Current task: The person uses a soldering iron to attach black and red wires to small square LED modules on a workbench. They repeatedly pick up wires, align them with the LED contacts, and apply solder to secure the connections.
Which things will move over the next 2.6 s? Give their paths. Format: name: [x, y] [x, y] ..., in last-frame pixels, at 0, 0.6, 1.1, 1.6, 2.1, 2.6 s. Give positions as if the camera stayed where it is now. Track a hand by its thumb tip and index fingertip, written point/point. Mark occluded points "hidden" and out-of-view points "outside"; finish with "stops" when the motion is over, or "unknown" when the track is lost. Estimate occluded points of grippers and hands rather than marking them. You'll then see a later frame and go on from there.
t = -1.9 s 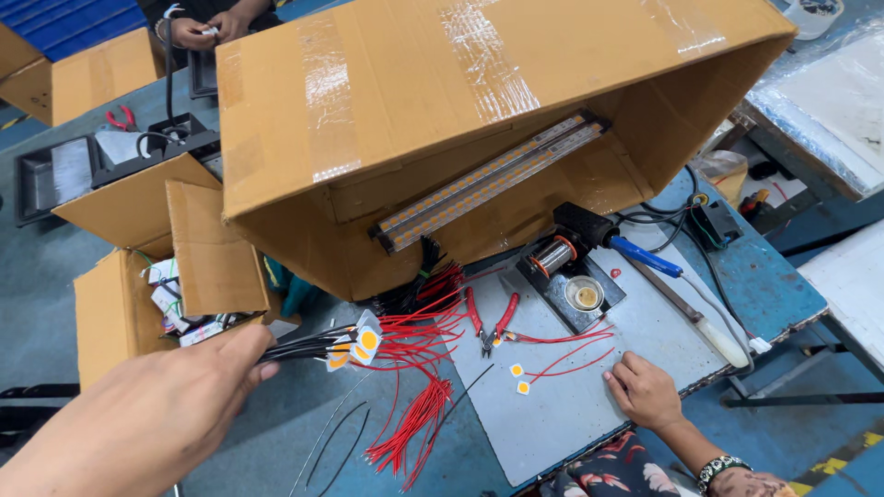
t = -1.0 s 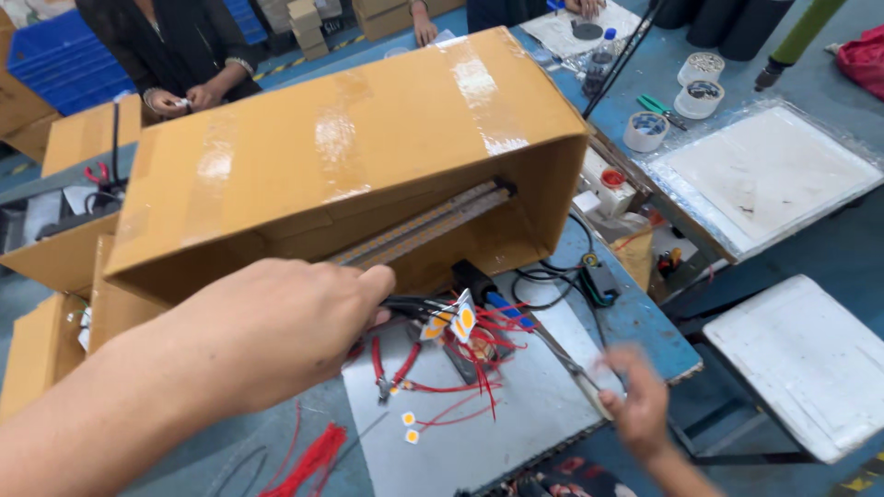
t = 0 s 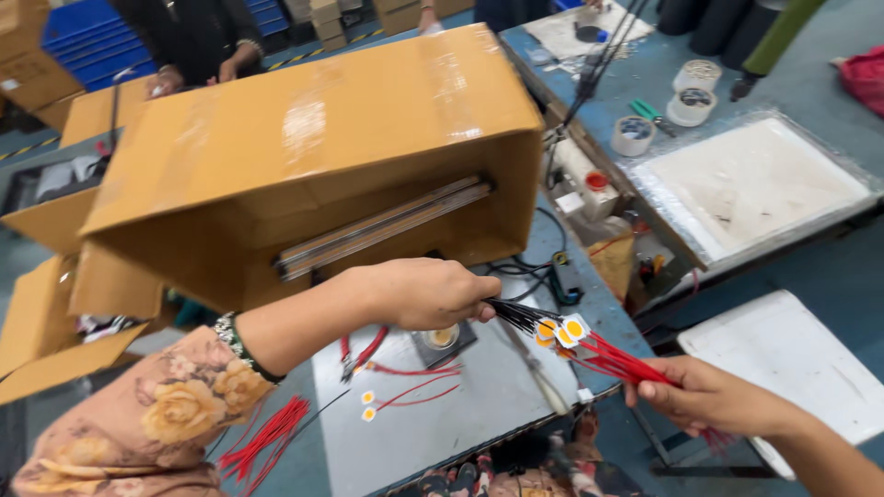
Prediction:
bunch of LED modules with red and black wires: [564, 333] [822, 245] outside outside [698, 24] [673, 35]
left hand: [495, 315]/[480, 306] [708, 286]/[689, 283] [654, 284]/[645, 281] [666, 328]/[652, 324] [679, 320]/[660, 320] [677, 317]/[661, 315]
right hand: [641, 387]/[633, 399] outside outside outside [711, 48]/[702, 65] [784, 65]/[805, 55]

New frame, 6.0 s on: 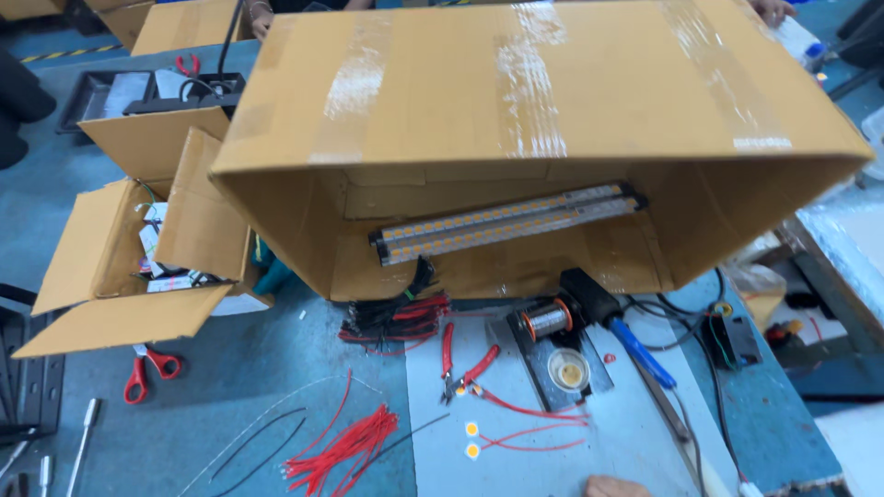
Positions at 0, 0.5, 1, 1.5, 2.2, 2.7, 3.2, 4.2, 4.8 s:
square LED module with red wire: [472, 450] [472, 450] [472, 450] [472, 450] [472, 450] [471, 451] [491, 496] outside outside
square LED module with red wire: [471, 429] [471, 429] [471, 429] [471, 429] [471, 429] [471, 429] [469, 428] [477, 494] [477, 494]
square LED module with red wire: hidden hidden hidden hidden hidden hidden hidden [466, 449] [479, 461]
left hand: [479, 451]/[473, 445] outside outside outside/[377, 490] outside/[388, 484] outside [458, 474]/[467, 446] [450, 473]/[448, 454] [486, 446]/[488, 435]

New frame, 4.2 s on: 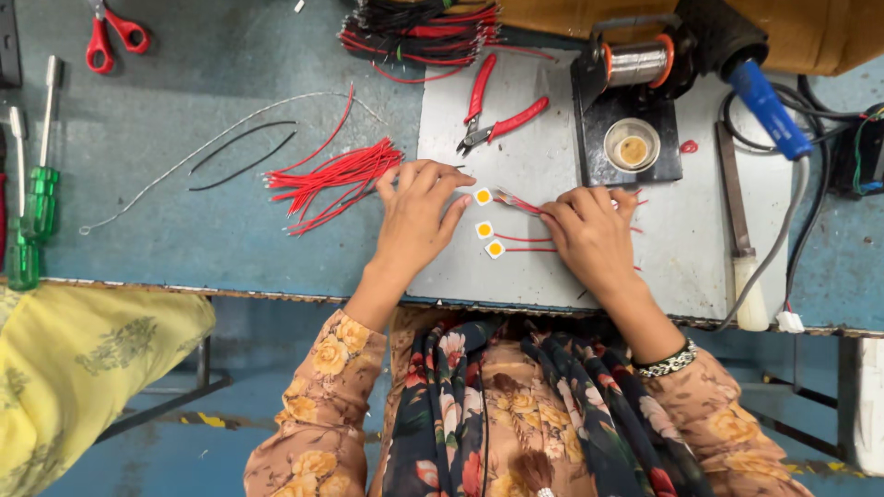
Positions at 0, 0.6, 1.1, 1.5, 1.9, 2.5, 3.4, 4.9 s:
black wire bundle with green band: [414, 8] [414, 8] [414, 8] [414, 8] [414, 8] outside [501, 223] [504, 282]
square LED module with red wire: [482, 196] [495, 211] stops
square LED module with red wire: hidden [513, 186] [512, 174] [513, 163] stops
left hand: [466, 202]/[468, 183] [508, 189]/[513, 178] [507, 180]/[505, 160] [506, 206]/[509, 194] [466, 175]/[465, 163] outside [492, 247]/[492, 240] [507, 303]/[501, 272]
right hand: [545, 216]/[547, 210] [559, 234]/[558, 225] [555, 223]/[555, 216] [554, 213]/[555, 207] [545, 203]/[544, 197] [555, 248]/[557, 239] [532, 247]/[523, 233] [527, 276]/[523, 285]

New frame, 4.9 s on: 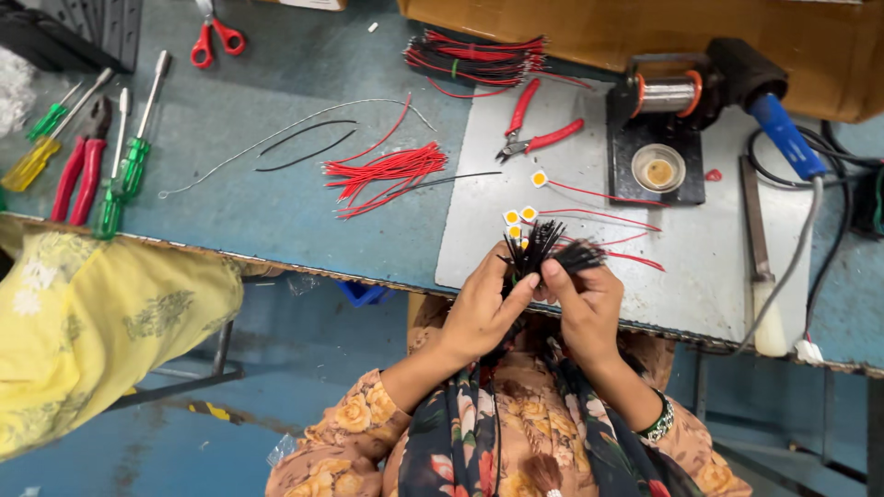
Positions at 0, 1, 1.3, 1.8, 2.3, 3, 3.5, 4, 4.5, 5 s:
black wire bundle with green band: [529, 265] [523, 261] [533, 262] [536, 256] [516, 44] [487, 38] stops
small bunch of loose black wires: [575, 258] [578, 242] [598, 239] [711, 176] [668, 196] [604, 311] [621, 325] [651, 255] [688, 273] [668, 274]
left hand: [531, 276]/[528, 251] [529, 270]/[535, 260] [542, 276]/[541, 265] [541, 265]/[552, 257] [513, 77]/[506, 73] [559, 265]/[582, 250] [571, 310]/[563, 285] [578, 273]/[574, 297] [548, 242]/[602, 248] [553, 234]/[603, 231]
right hand: [550, 264]/[546, 276] [601, 258]/[555, 243] [572, 224]/[562, 260] [777, 114]/[708, 167] [666, 164]/[642, 212] [554, 278]/[590, 297] [579, 306]/[615, 330] [635, 225]/[607, 249] [670, 231]/[650, 282] [641, 251]/[628, 274]

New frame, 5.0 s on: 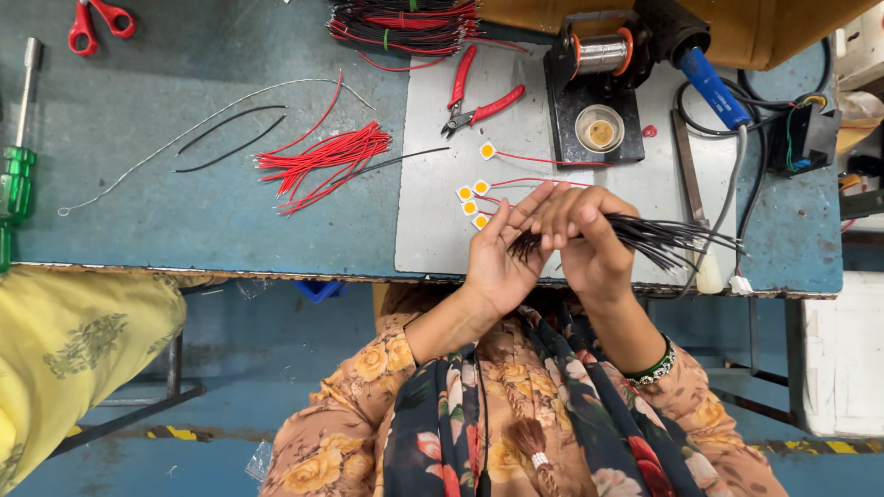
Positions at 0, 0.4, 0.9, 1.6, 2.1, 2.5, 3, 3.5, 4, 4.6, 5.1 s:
small bunch of loose black wires: [615, 228] [628, 219] [629, 213] [616, 196] [567, 188] [573, 192] [577, 194] [605, 189] [601, 212] [632, 207] [656, 239]
left hand: [502, 200]/[549, 192] [507, 189]/[560, 187] [558, 231]/[549, 222] [533, 216]/[521, 241] [501, 191]/[512, 181] [497, 220]/[503, 189] [500, 219]/[515, 194] [515, 232]/[516, 224] [470, 160]/[547, 142] [532, 212]/[540, 197] [566, 248]/[558, 244]
right hand: [588, 208]/[577, 233] [629, 182]/[590, 230] [633, 177]/[591, 210] [616, 154]/[572, 198] [585, 148]/[520, 153] [592, 148]/[538, 146] [593, 152]/[539, 153] [619, 139]/[603, 188] [590, 168]/[569, 217] [628, 167]/[598, 221] [659, 199]/[631, 247]

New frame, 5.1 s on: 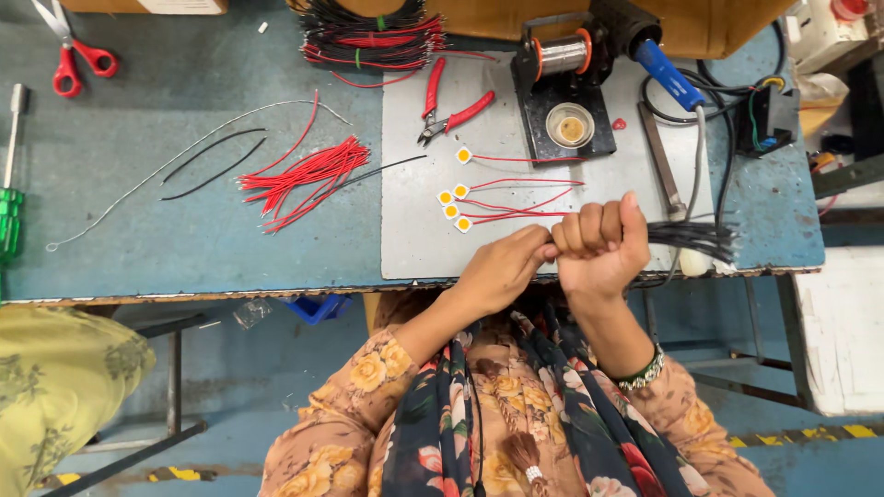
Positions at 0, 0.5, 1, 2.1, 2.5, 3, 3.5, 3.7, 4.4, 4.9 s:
small bunch of loose black wires: [635, 233] [654, 152] [631, 146] [629, 148] [632, 150] [646, 160] [601, 166] [589, 167] [445, 76] [437, 92]
left hand: [551, 247]/[543, 244] [460, 239]/[464, 234] [471, 248]/[470, 241] [475, 251]/[470, 248] [476, 251]/[470, 249] [477, 252]/[474, 251] [475, 254]/[471, 252] [457, 231]/[462, 234] [459, 128]/[430, 86] [415, 110]/[412, 120]
right hand: [635, 195]/[613, 242] [659, 116]/[631, 153] [638, 109]/[614, 145] [639, 112]/[614, 145] [644, 116]/[617, 147] [676, 134]/[640, 157] [633, 128]/[625, 160] [634, 125]/[610, 169] [466, 83]/[484, 65] [419, 77]/[451, 79]

